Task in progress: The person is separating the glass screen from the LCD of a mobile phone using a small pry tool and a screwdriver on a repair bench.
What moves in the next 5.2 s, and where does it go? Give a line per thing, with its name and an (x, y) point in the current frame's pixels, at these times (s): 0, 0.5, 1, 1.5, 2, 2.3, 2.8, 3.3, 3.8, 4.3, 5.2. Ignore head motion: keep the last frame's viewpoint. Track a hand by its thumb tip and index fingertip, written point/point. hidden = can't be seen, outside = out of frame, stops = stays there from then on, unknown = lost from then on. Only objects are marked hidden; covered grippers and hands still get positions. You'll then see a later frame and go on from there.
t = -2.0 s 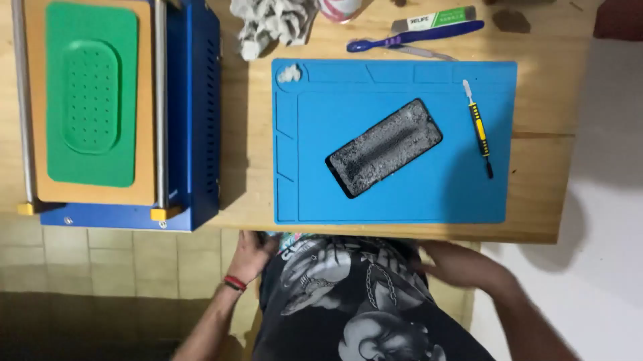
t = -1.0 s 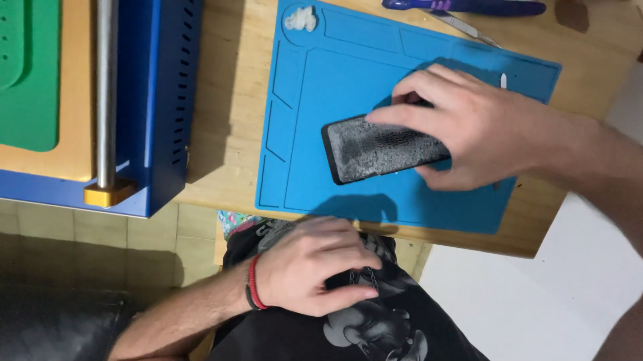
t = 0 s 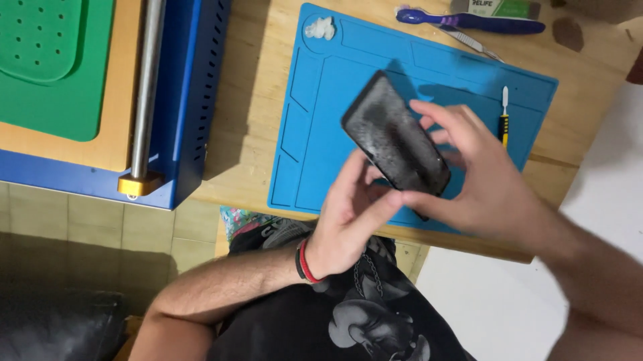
cracked phone display assembly: (398, 142) (430, 187) (408, 172) (399, 156) (397, 156) (398, 154) (398, 151) (397, 150) (397, 151) (398, 151) (407, 150)
black and yellow metal pry tool: (503, 134) (503, 134) (503, 134) (503, 134) (520, 165) (436, 162) (422, 150) (443, 161) (472, 168) (501, 170) (507, 174)
left hand: (399, 193)/(400, 160) (379, 153)/(378, 105) (356, 164)/(351, 166) (361, 165)/(321, 169) (356, 193)/(350, 127) (352, 187)/(346, 121) (354, 182)/(347, 117) (351, 181)/(346, 116) (351, 182)/(346, 116) (352, 181)/(347, 116) (418, 193)/(431, 148)
right hand: (400, 199)/(409, 105) (441, 215)/(407, 137) (452, 181)/(419, 159) (476, 161)/(513, 166) (485, 186)/(466, 187) (406, 187)/(413, 179) (391, 175)/(391, 171) (416, 177)/(417, 174) (448, 171)/(451, 172) (481, 164)/(483, 166) (484, 180)/(481, 163)

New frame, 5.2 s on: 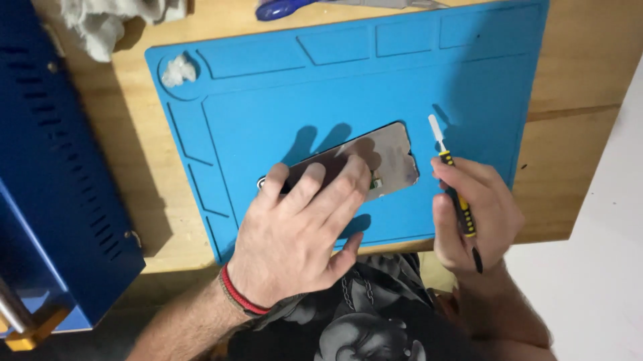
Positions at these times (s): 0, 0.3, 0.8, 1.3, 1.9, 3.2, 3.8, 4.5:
cracked phone display assembly: (344, 174) (345, 169) (355, 170) (336, 175) (328, 171) (324, 181) (320, 186) (320, 175)
black and yellow metal pry tool: (458, 197) (463, 191) (461, 176) (446, 129) stops
left hand: (360, 231)/(363, 174) (384, 218)/(398, 162) (368, 206)/(365, 174) (318, 207)/(312, 169) (321, 195)/(311, 158) (381, 155)/(376, 137) (384, 149)/(373, 145) (374, 189)/(371, 124)
right hand: (443, 194)/(440, 168) (444, 189)/(444, 166) (450, 172)/(450, 151) (380, 173)/(366, 160) (376, 165)/(368, 149) (399, 169)/(403, 146) (402, 178)/(402, 149) (417, 197)/(400, 171)

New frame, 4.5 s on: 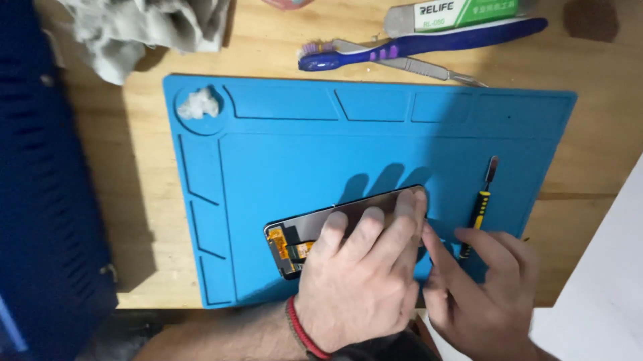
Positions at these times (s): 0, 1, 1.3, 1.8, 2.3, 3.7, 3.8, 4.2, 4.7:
cracked phone display assembly: (347, 230) (360, 233) (342, 244) (341, 232) (347, 229) (337, 243) (337, 245) (340, 249) (354, 282)
left hand: (415, 263)/(417, 193) (362, 276)/(367, 225) (314, 286)/(308, 241) (311, 270)/(310, 231) (368, 252)/(385, 213) (300, 273)/(275, 224) (308, 290)/(270, 223) (314, 311)/(257, 232) (298, 309)/(291, 298)
right hand: (445, 266)/(429, 235) (436, 276)/(427, 238) (370, 265)/(367, 245) (353, 240)/(345, 227) (420, 220)/(416, 207) (405, 263)/(391, 182) (405, 265)/(399, 186) (404, 265)/(411, 202) (437, 260)/(428, 262)

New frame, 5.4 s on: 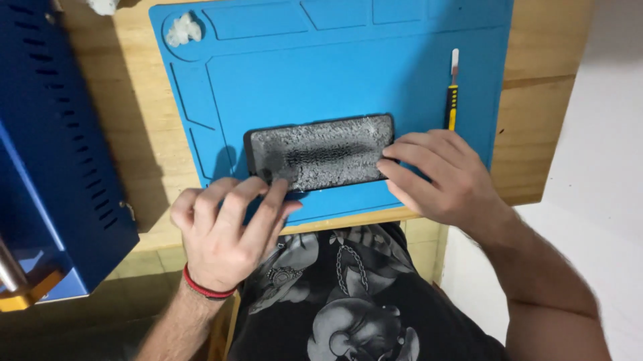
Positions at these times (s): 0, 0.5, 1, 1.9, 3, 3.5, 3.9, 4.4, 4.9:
black and yellow metal pry tool: (451, 111) (451, 111) (451, 111) (476, 91) (465, 89) (465, 89) (464, 90) (460, 90) (458, 90)
left hand: (301, 199)/(283, 180) (347, 185)/(358, 153) (357, 171)/(365, 144) (380, 158)/(368, 116) (380, 156)/(367, 123) (381, 155)/(367, 122) stops
right hand: (389, 163)/(383, 166) (393, 156)/(396, 144) (444, 128)/(464, 128) (460, 94)/(452, 97) (450, 97)/(440, 100) (450, 98)/(443, 101) (452, 100)/(441, 101) (447, 101)/(438, 103) (443, 103)/(436, 104)

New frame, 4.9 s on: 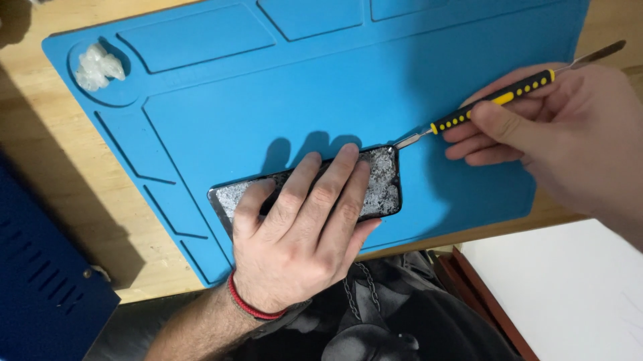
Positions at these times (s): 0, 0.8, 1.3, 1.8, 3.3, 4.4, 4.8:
cracked phone display assembly: (307, 196) (307, 197) (308, 204) (278, 222) (297, 225) (204, 235) (158, 270)
black and yellow metal pry tool: (495, 99) (495, 101) (583, 92) (456, 73) stops
left hand: (382, 218)/(365, 160) (382, 222)/(373, 157) (389, 277)/(361, 188) (233, 287)/(219, 271) outside/(352, 247) outside/(156, 196) outside/(77, 269)
right hand: (473, 113)/(463, 111) (467, 115)/(461, 113) (568, 74)/(535, 100) (474, 112)/(521, 53) unknown

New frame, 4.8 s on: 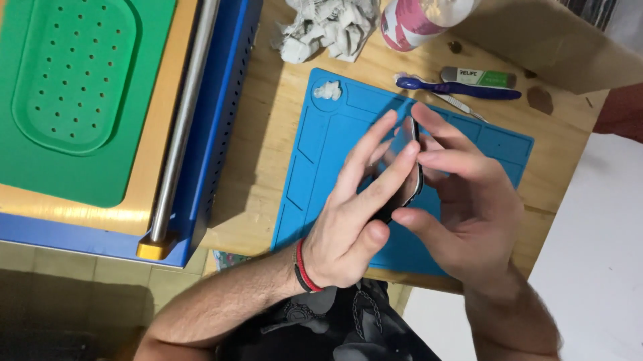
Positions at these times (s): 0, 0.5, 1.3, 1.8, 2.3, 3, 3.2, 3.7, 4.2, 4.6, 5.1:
cracked phone display assembly: (406, 172) (372, 147) (360, 147) (366, 146) (367, 149) (365, 155) (362, 158) (367, 168) (382, 173) (388, 187) (439, 182)
left hand: (380, 232)/(413, 149) (349, 187)/(359, 149) (335, 170)/(343, 137) (336, 173)/(348, 142) (333, 176)/(346, 142) (330, 163)/(342, 136) (332, 161)/(343, 135) (351, 163)/(351, 138) (362, 167)/(373, 148) (370, 155)/(366, 130) (439, 144)/(444, 127)
right hand: (401, 214)/(429, 155) (369, 182)/(375, 140) (349, 149)/(352, 144) (359, 149)/(364, 155) (364, 148)/(360, 159) (375, 151)/(360, 158) (372, 142)/(365, 154) (360, 144)/(356, 135) (433, 136)/(415, 150) (449, 145)/(452, 139) (475, 193)/(460, 151)

